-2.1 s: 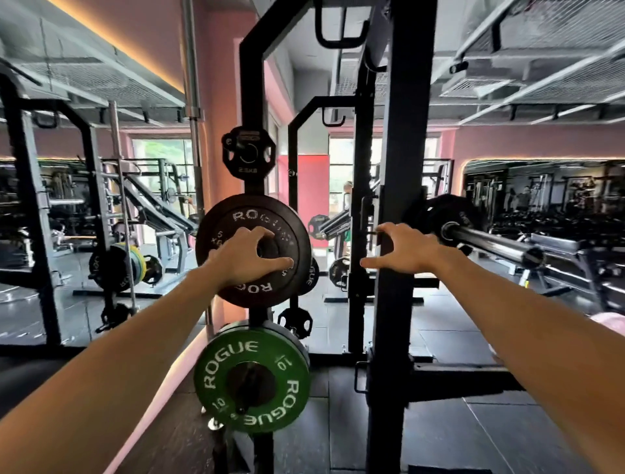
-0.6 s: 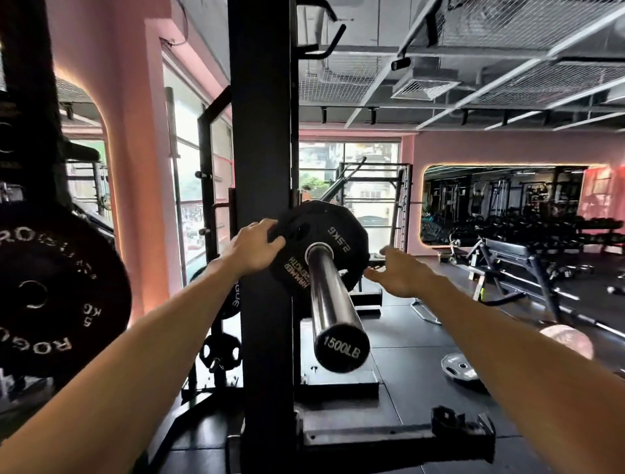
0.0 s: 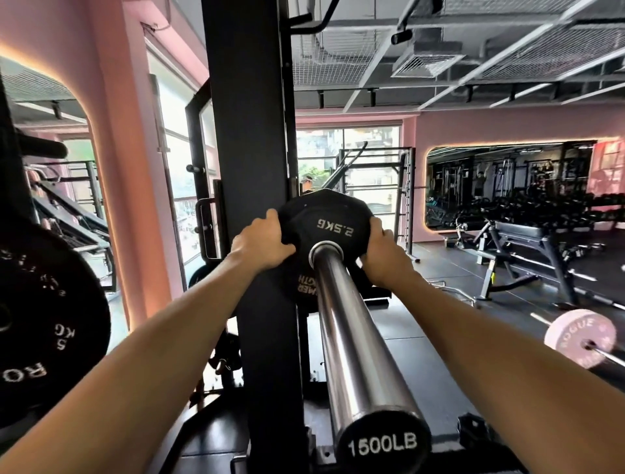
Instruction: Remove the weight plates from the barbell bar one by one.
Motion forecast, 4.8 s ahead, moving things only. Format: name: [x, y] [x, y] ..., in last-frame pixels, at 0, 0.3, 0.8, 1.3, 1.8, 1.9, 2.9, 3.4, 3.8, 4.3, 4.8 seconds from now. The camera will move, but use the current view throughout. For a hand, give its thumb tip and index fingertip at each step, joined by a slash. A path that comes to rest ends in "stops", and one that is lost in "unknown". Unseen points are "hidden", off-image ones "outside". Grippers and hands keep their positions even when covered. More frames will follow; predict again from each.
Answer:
black 2.5 kg Hammer Strength plate: [325, 251] [326, 252] [334, 286] outside hidden hidden hidden outside outside outside outside
left hand: [293, 247]/[275, 228] [290, 257]/[272, 235] [280, 272]/[271, 258] [204, 436]/[184, 402] unknown
right hand: [365, 256]/[372, 225] [364, 246]/[368, 224] [392, 273]/[399, 256] outside/[575, 412] unknown

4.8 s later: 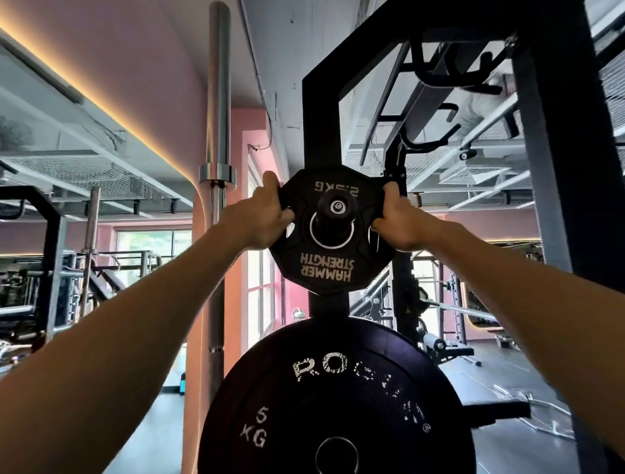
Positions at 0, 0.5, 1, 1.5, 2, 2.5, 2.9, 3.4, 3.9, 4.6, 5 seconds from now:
left hand: [291, 209]/[277, 197] [292, 218]/[282, 208] [297, 287]/[284, 261] [371, 431]/[304, 345] unknown
right hand: [375, 221]/[379, 201] [367, 229]/[373, 205] [396, 292]/[402, 247] [510, 439]/[477, 330] unknown

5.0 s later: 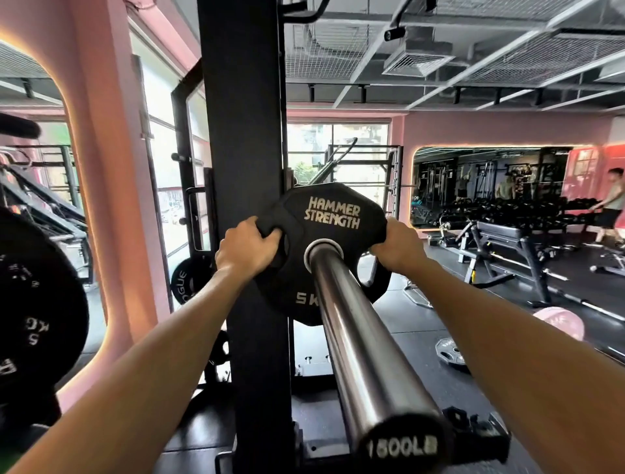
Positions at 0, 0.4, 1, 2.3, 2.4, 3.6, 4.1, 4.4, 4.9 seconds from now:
black 5 kg Hammer Strength plate: [323, 254] [336, 287] outside hidden hidden outside outside outside outside
left hand: [278, 228]/[265, 228] [272, 248]/[256, 254] [200, 443]/outside unknown
right hand: [376, 247]/[377, 237] [411, 277]/[409, 259] [606, 463]/[603, 411] unknown

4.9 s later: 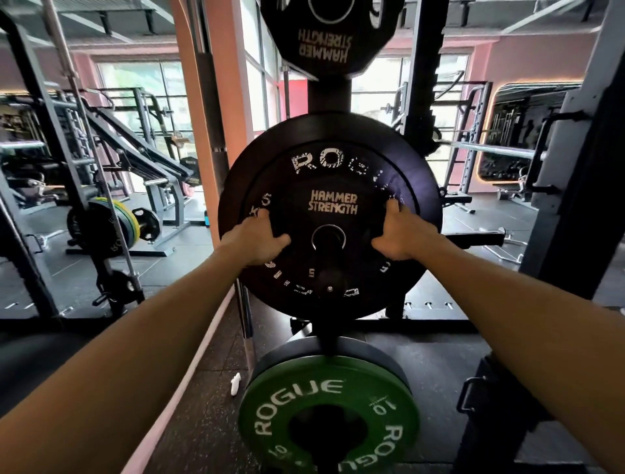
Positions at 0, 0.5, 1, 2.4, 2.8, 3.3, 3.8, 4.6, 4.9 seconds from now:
left hand: [290, 235]/[269, 223] [332, 283]/[299, 262] outside/[424, 375] outside outside outside outside unknown
right hand: [375, 242]/[388, 208] [411, 268]/[410, 226] outside/[585, 287] outside outside outside outside unknown

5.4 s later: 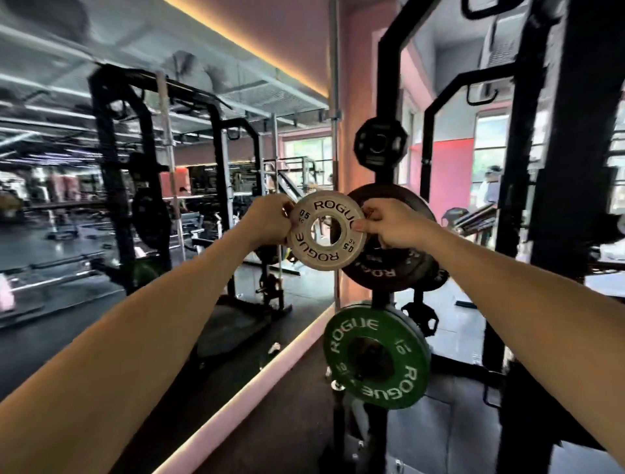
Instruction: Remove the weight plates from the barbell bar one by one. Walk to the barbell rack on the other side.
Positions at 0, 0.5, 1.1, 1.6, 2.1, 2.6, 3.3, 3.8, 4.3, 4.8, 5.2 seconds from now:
small white 0.5 kg Rogue plate: [326, 231] [265, 223] [325, 203] [355, 152] [361, 132] [372, 142] [374, 145] [381, 157] hidden hidden hidden
left hand: [286, 224]/[290, 219] [239, 217]/[241, 213] [306, 198]/[311, 195] [339, 144]/[341, 142] [346, 125]/[346, 123] [361, 138]/[355, 137] [368, 153]/[365, 161] [433, 292]/[438, 288] outside outside outside
right hand: [351, 224]/[361, 222] [286, 218]/[294, 217] [341, 199]/[347, 199] [371, 147]/[378, 148] [375, 128]/[383, 128] [385, 139]/[391, 145] [393, 158]/[402, 158] [461, 307]/[482, 314] outside outside outside

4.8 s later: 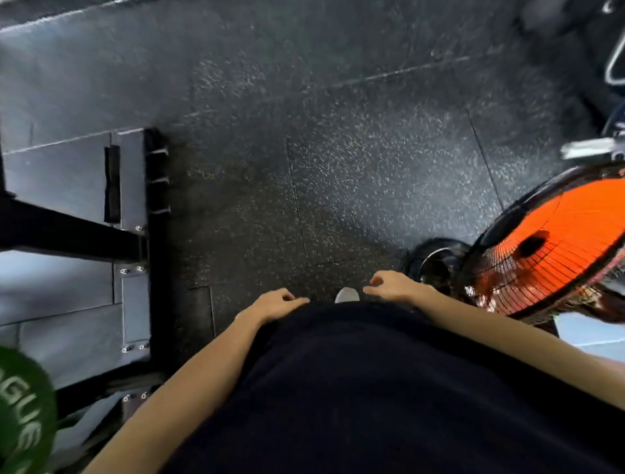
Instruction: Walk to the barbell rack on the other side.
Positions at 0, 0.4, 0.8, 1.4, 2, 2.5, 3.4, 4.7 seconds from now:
left hand: [309, 300]/[295, 303] [299, 228]/[293, 235] [254, 120]/[249, 134] outside/[249, 13] outside outside outside outside
right hand: [362, 289]/[371, 287] [359, 240]/[368, 244] [335, 108]/[341, 114] outside outside outside outside outside

